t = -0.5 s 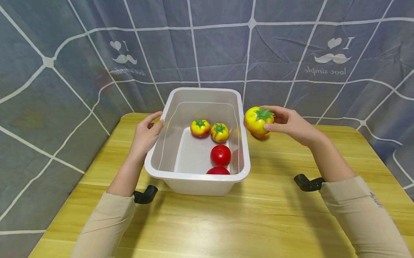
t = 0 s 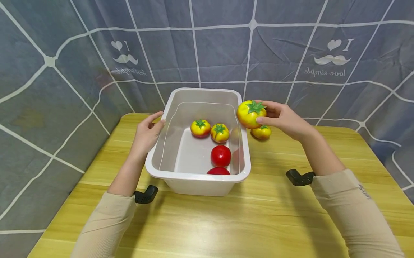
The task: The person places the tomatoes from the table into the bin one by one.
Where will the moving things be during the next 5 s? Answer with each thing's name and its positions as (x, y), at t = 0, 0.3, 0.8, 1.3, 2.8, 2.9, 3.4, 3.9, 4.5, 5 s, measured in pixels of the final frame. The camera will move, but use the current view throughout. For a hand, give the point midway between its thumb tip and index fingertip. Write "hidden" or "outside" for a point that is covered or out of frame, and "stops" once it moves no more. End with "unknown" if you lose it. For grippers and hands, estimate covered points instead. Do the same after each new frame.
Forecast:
yellow and red tomato: (251, 115) (247, 114) (233, 114) (219, 115) (203, 124) (181, 171) stops
right hand: (253, 112) (248, 111) (235, 111) (220, 112) (206, 112) (207, 111) (232, 104) (256, 110) (262, 124) (261, 128)

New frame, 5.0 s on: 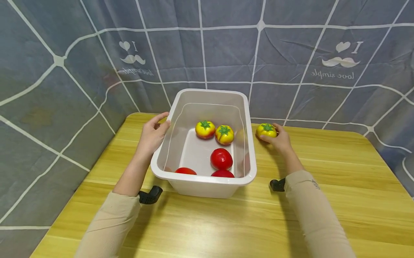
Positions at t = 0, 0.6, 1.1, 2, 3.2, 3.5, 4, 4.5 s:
yellow and red tomato: (266, 133) (268, 125) (270, 112) (266, 98) (234, 79) (231, 78) (222, 81) (213, 92)
right hand: (266, 130) (268, 124) (270, 110) (266, 93) (233, 75) (229, 74) (220, 77) (212, 89)

